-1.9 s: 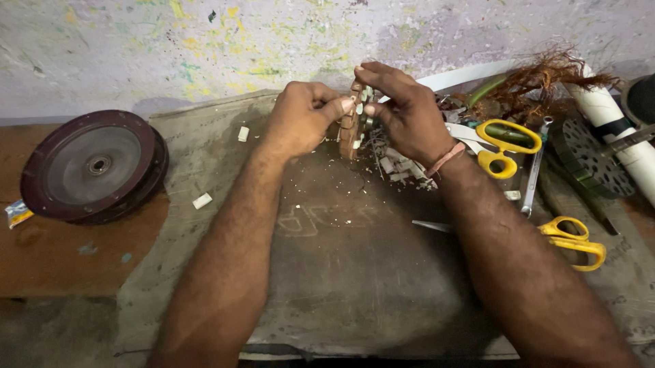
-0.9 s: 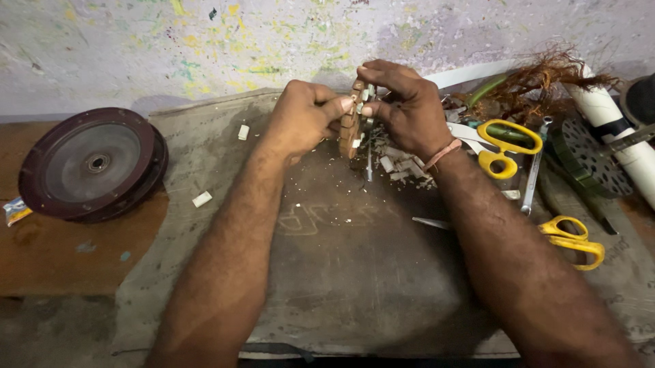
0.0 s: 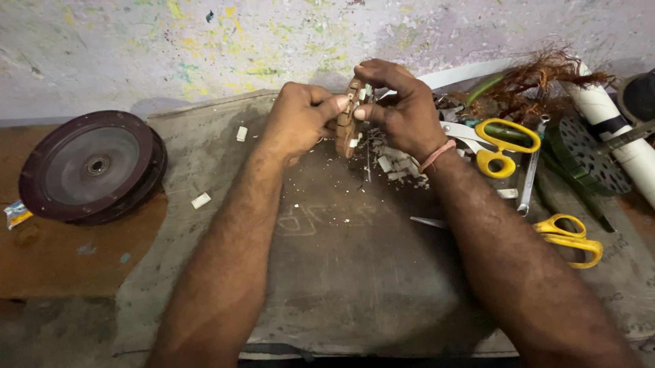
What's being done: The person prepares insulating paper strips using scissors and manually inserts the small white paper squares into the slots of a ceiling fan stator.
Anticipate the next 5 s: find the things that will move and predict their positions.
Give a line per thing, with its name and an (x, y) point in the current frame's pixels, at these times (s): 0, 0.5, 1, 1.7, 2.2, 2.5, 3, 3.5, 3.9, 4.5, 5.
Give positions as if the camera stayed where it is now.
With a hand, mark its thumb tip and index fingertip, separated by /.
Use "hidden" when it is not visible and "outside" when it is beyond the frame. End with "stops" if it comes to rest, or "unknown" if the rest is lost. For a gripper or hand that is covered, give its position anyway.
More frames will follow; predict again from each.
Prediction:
rusty slotted fan stator with white paper inserts: (350, 119) (342, 109) (330, 108) (334, 110) (332, 112) (332, 113) (353, 140) stops
large yellow-handled scissors: (481, 139) (481, 139) (481, 139) (481, 139) (481, 139) (481, 139) (473, 140) (472, 142) (473, 142) (444, 183) (431, 168)
long white insulating paper strip: (445, 77) (445, 77) (445, 77) (445, 77) (445, 77) (445, 77) (445, 77) (445, 77) (431, 102) (433, 39) (423, 56)
left hand: (343, 101)/(346, 108) (324, 91)/(327, 98) (313, 88)/(317, 100) (332, 133)/(324, 136) (322, 99)/(311, 115) (322, 97)/(311, 112) (334, 74)/(317, 89) (372, 197)/(357, 177) (366, 179)/(358, 167) (353, 39)/(351, 27) (372, 59)/(368, 41)
right hand: (355, 115)/(355, 73) (352, 111)/(363, 85) (350, 120)/(331, 97) (351, 130)/(349, 94) (351, 121)/(347, 97) (359, 113)/(361, 85) (491, 152)/(494, 138) (483, 156)/(488, 146) (479, 159)/(489, 143) (462, 214)/(437, 167) (450, 212)/(431, 161)

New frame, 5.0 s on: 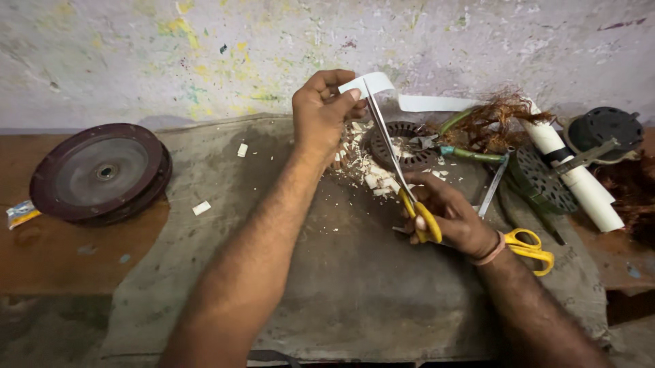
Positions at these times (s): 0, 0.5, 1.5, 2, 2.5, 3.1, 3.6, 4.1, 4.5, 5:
large yellow-handled scissors: (401, 182) (394, 183) (393, 181) (393, 182) (392, 186) (460, 144) (401, 193) (403, 183) stops
long white insulating paper strip: (395, 92) (397, 89) (392, 93) (395, 92) (399, 94) (407, 123) (386, 103) (404, 92) stops
small white paper square: hidden hidden hidden hidden (342, 98) (362, 213) stops
left hand: (354, 92)/(351, 77) (353, 94)/(349, 80) (356, 97)/(352, 84) (355, 95)/(352, 90) (347, 97)/(341, 96) (371, 171)/(384, 168) (333, 86)/(327, 73) (357, 102)/(353, 90) stops
right hand: (418, 222)/(403, 179) (405, 225)/(395, 181) (403, 224)/(395, 181) (403, 225)/(394, 182) (408, 227)/(396, 188) (463, 181)/(453, 146) (444, 222)/(403, 199) (415, 221)/(402, 180) (411, 222)/(401, 182) (410, 222)/(400, 182)

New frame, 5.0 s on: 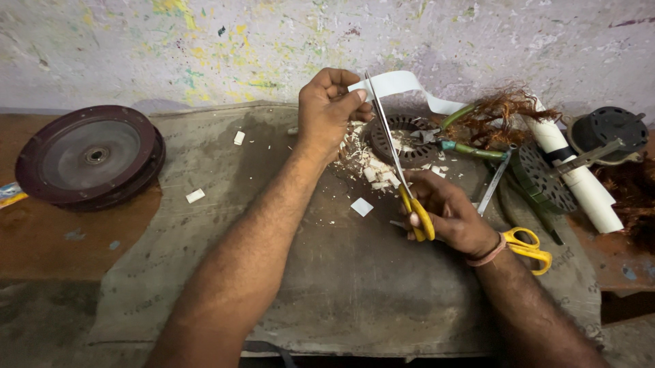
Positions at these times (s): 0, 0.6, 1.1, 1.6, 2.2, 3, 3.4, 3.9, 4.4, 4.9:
large yellow-handled scissors: (402, 179) (402, 180) (403, 179) (403, 179) (405, 174) (441, 125) (450, 134) stops
long white insulating paper strip: (413, 82) (414, 83) (414, 81) (414, 82) (384, 149) stops
small white paper square: hidden hidden hidden hidden (357, 86) (387, 137) (383, 115) (386, 144) (391, 212) (393, 217)
left hand: (361, 92)/(357, 81) (361, 92)/(357, 82) (362, 92)/(357, 82) (360, 92)/(356, 81) (355, 89)/(352, 76) (379, 132)/(386, 126) (370, 113)/(377, 104) (381, 136)/(390, 129) (382, 200)/(388, 195) (388, 210)/(391, 183)
right hand: (411, 218)/(402, 176) (410, 219)/(402, 177) (410, 218)/(402, 177) (409, 218)/(401, 178) (415, 215)/(408, 172) (461, 152)/(458, 148) (408, 188)/(397, 180) (422, 172)/(414, 163) (412, 203)/(410, 194) (396, 217)/(392, 203)

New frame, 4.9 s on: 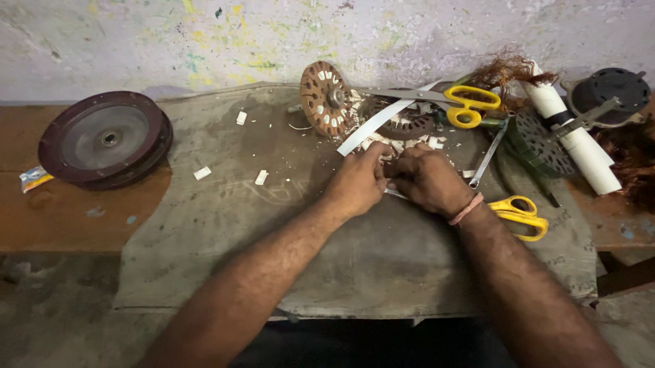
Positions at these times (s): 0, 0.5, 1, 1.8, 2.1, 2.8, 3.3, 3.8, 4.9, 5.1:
smaller yellow-handled scissors: (506, 214) (506, 214) (506, 214) (506, 214) (506, 214) (519, 216) (524, 205) (506, 216) (485, 200) (481, 203)
left hand: (384, 181)/(387, 153) (382, 179)/(387, 155) (379, 181)/(385, 165) (379, 183)/(391, 156) (377, 183)/(392, 158) (374, 191)/(380, 174) (392, 188)/(385, 154) (384, 196)/(383, 151) (392, 206)/(367, 152) (390, 205)/(366, 151)
right hand: (393, 187)/(388, 174) (394, 188)/(390, 173) (393, 188)/(389, 177) (395, 190)/(387, 182) (407, 195)/(390, 184) (419, 208)/(412, 189) (437, 188)/(430, 169) (405, 181)/(411, 174) (406, 189)/(404, 184) (401, 193)/(397, 186)

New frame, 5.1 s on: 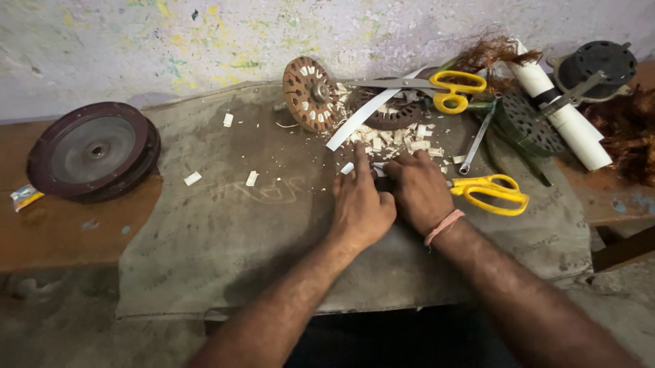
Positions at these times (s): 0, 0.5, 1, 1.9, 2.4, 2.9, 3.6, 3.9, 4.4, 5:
rusty slotted fan stator with white paper inserts: (310, 94) (310, 94) (310, 94) (310, 94) (310, 94) (310, 94) (286, 86) (279, 84) (275, 82) (304, 86)
small white paper square: (380, 169) (377, 167) (378, 168) (379, 168) (378, 143) (311, 88) (277, 79) (278, 80) (278, 79) (254, 68)
left hand: (381, 196)/(353, 143) (356, 179)/(379, 141) (356, 178)/(378, 149) (376, 172)/(377, 148) (373, 149)/(374, 124) (308, 87)/(307, 74) (268, 81)/(266, 77) (274, 83)/(269, 85) (275, 83)/(273, 88) (253, 77)/(245, 63)
right hand: (390, 183)/(386, 176) (398, 183)/(382, 170) (399, 189)/(387, 178) (399, 195)/(399, 188) (388, 145)/(387, 146) (318, 86)/(318, 78) (311, 95)/(309, 76) (309, 98)/(307, 79) (306, 100)/(308, 78) (443, 75)/(443, 70)

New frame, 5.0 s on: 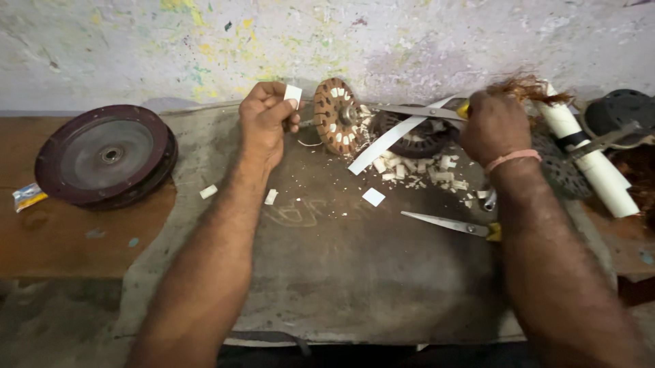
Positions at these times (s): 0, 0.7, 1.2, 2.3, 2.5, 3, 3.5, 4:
large yellow-handled scissors: (450, 114) (458, 115) (423, 153) (421, 160) (421, 160) (423, 159) (452, 144) (459, 128)
small white paper square: (293, 95) (304, 104) (375, 77) (392, 65) (392, 65) (393, 67) (401, 125) (406, 216)
left hand: (291, 103)/(285, 90) (298, 97)/(303, 89) (378, 77)/(378, 59) (396, 64)/(392, 52) (396, 64)/(392, 53) (397, 67)/(393, 55) (405, 128)/(411, 111) (401, 211)/(402, 207)
right hand: (473, 116)/(474, 111) (460, 159)/(471, 110) (433, 193)/(425, 142) (430, 203)/(423, 156) (430, 201)/(425, 158) (429, 202)/(423, 158) (449, 180)/(455, 140) (480, 144)/(476, 135)

